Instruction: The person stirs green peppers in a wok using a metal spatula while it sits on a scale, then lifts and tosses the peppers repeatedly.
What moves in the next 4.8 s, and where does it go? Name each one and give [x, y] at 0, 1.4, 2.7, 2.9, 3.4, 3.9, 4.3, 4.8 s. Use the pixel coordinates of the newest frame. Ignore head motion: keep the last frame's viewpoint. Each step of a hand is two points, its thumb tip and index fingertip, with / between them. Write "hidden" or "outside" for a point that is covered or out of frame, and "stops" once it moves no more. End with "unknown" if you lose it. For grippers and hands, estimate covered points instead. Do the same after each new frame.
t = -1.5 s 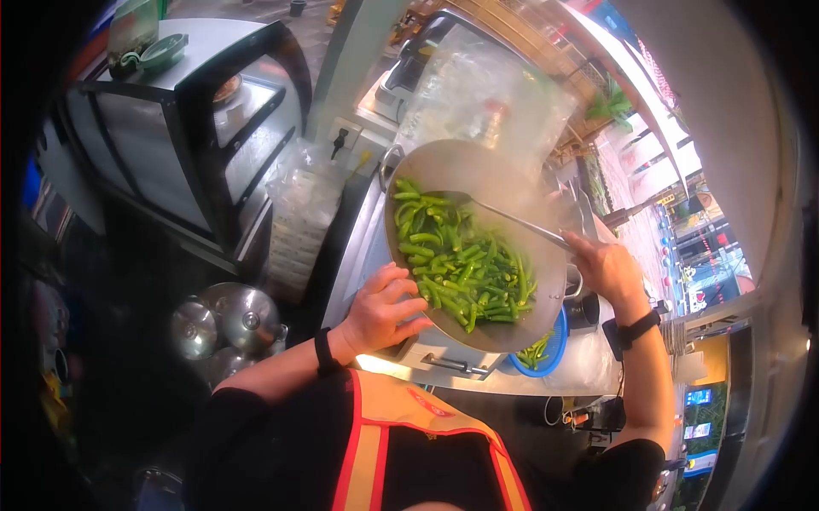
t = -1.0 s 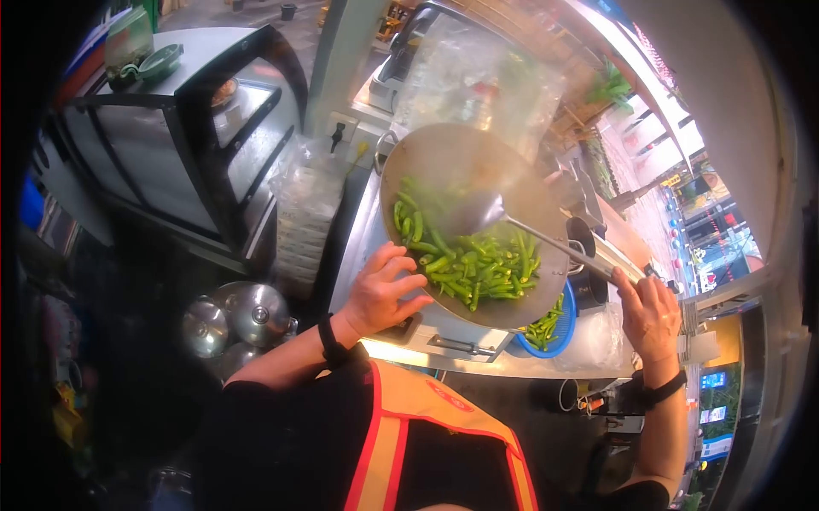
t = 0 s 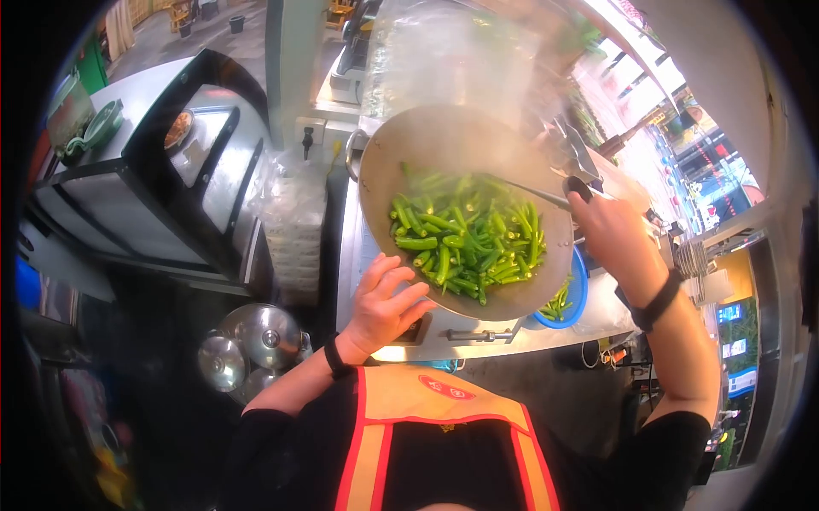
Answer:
metal spatula with wooden handle: [531, 192] [520, 301] [513, 306] [502, 298] [548, 316] [604, 276] [567, 248] [566, 313]
batch of stir-fried green peppers: [467, 239] [476, 230] [539, 248] [529, 237] [532, 229] [525, 228] [504, 222] [534, 256]
right hand: [587, 222]/[575, 201] [555, 365]/[551, 325] [485, 389]/[496, 383] [480, 378]/[489, 372] [548, 413]/[557, 417] [611, 305]/[615, 307] [575, 277]/[580, 277] [558, 388]/[562, 393]

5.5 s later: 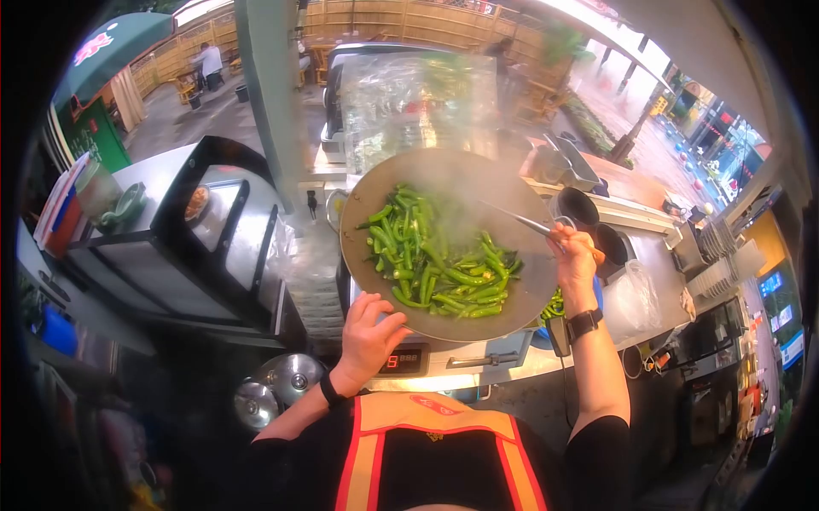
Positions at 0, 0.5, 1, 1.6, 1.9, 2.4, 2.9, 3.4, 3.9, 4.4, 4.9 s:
metal spatula with wooden handle: [527, 222] [497, 263] [532, 258] [430, 243] [467, 308] [522, 385] [462, 344] [446, 299] [546, 320] [536, 241] [517, 285]
batch of stir-fried green peppers: [438, 258] [434, 267] [428, 274] [398, 268] [411, 282] [432, 288] [437, 265] [444, 249] [453, 259] [441, 245] [443, 261]
right hand: [564, 243]/[569, 239] [531, 315]/[540, 324] [573, 315]/[583, 331] [466, 286]/[468, 294] [505, 389]/[517, 403] [557, 505]/outside [486, 413]/[487, 420] [448, 370]/[450, 364] [549, 395]/[554, 410] [575, 263]/[580, 259] [549, 341]/[555, 349]

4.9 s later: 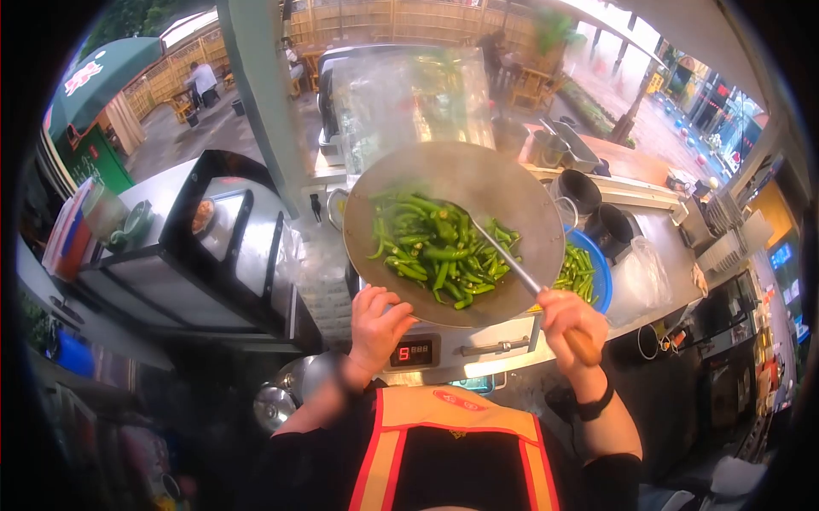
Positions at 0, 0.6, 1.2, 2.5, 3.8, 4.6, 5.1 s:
metal spatula with wooden handle: [514, 266] [576, 252] [518, 244] [467, 288] [488, 303] [488, 285] [479, 272]
batch of stir-fried green peppers: [440, 248] [451, 261] [448, 258] [470, 248] [482, 245] [469, 239] [464, 237]
right hand: [552, 320]/[558, 328] [616, 264]/[622, 262] [543, 265]/[550, 266] [456, 362]/[461, 350] [507, 387]/[510, 387] [492, 358]/[493, 349] [476, 343]/[475, 335]

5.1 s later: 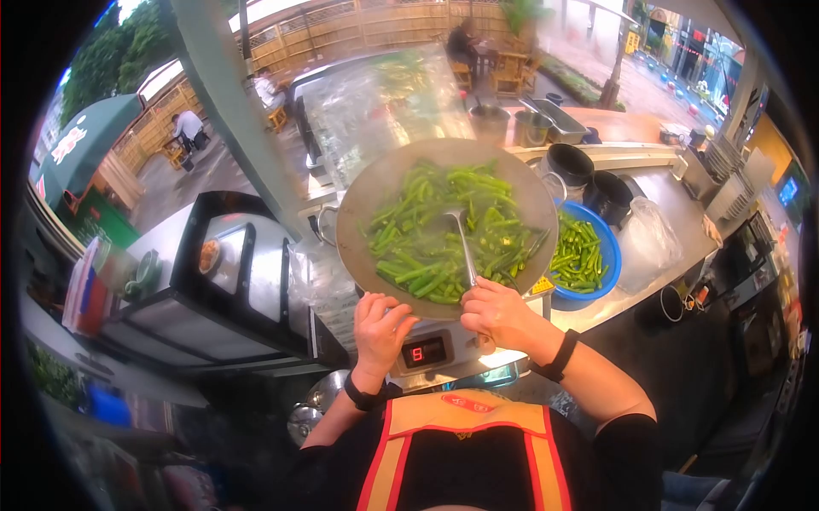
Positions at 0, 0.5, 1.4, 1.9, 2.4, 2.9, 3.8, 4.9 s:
metal spatula with wooden handle: [468, 262] [498, 287] [446, 259] [465, 288] [456, 294] [490, 286] [459, 281] [487, 260]
batch of stir-fried green peppers: [448, 230] [424, 243] [422, 239] [407, 244] [430, 238] [433, 234] [451, 233] [460, 234]
right hand: [478, 333]/[475, 325] [535, 378]/[539, 386] [477, 309]/[478, 316] [507, 334]/[519, 351] [496, 347]/[504, 361] [525, 377]/[532, 379] [471, 350]/[473, 346] [489, 329]/[491, 325]

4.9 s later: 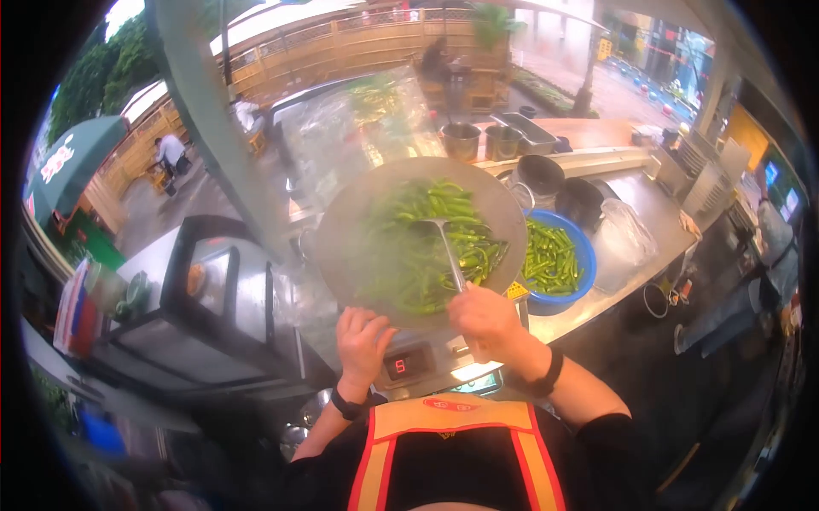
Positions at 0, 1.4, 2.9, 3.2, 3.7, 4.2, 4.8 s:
metal spatula with wooden handle: [456, 268] [394, 246] [370, 202] [371, 200] [376, 196] [396, 228] [439, 265]
batch of stir-fried green peppers: [429, 245] [365, 270] [375, 268] [375, 266] [370, 262] stops
left hand: [392, 332]/[385, 323] [393, 332]/[382, 325] [360, 396]/[367, 395] [361, 390]/[368, 390] [346, 369]/[351, 367] [368, 349]/[361, 344] [384, 339]/[369, 342]
right hand: [463, 333]/[463, 328] [421, 243]/[422, 245] [364, 160]/[364, 160] [364, 159]/[367, 163] [378, 164]/[375, 160] [414, 221]/[415, 216] [460, 282]/[460, 279]

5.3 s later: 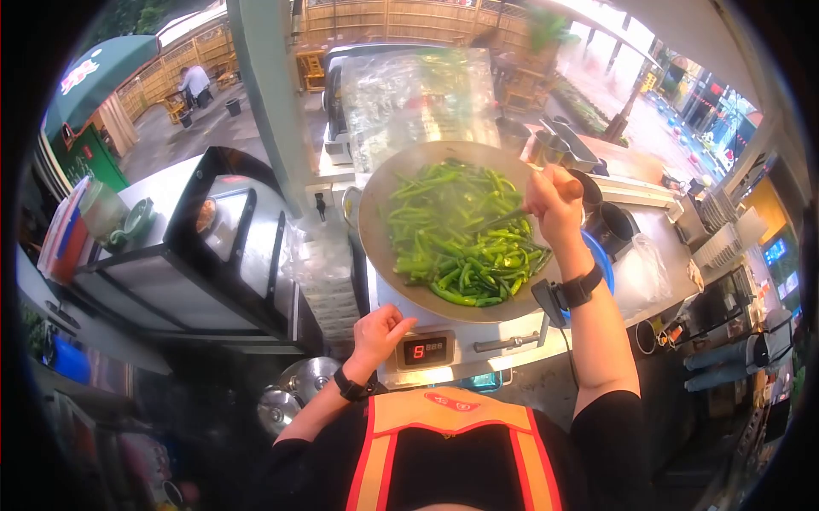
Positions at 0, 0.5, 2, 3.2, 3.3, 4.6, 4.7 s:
metal spatula with wooden handle: [512, 216] [498, 202] [482, 207] [504, 206] [501, 203] [536, 240] [529, 230]
batch of stir-fried green peppers: [461, 233] [457, 230] [438, 232] [445, 226] [444, 226] [453, 227] [452, 226]
left hand: [410, 321]/[396, 325] [413, 321]/[397, 327] [414, 321]/[396, 327] [417, 320]/[396, 327] [417, 321]/[396, 327] [430, 312]/[427, 302] [429, 313]/[428, 304]
right hand: [531, 173]/[545, 199] [502, 153]/[514, 177] [487, 133]/[501, 154] [524, 122]/[534, 146] [519, 122]/[529, 145] [559, 213]/[574, 240] [548, 197]/[564, 225]

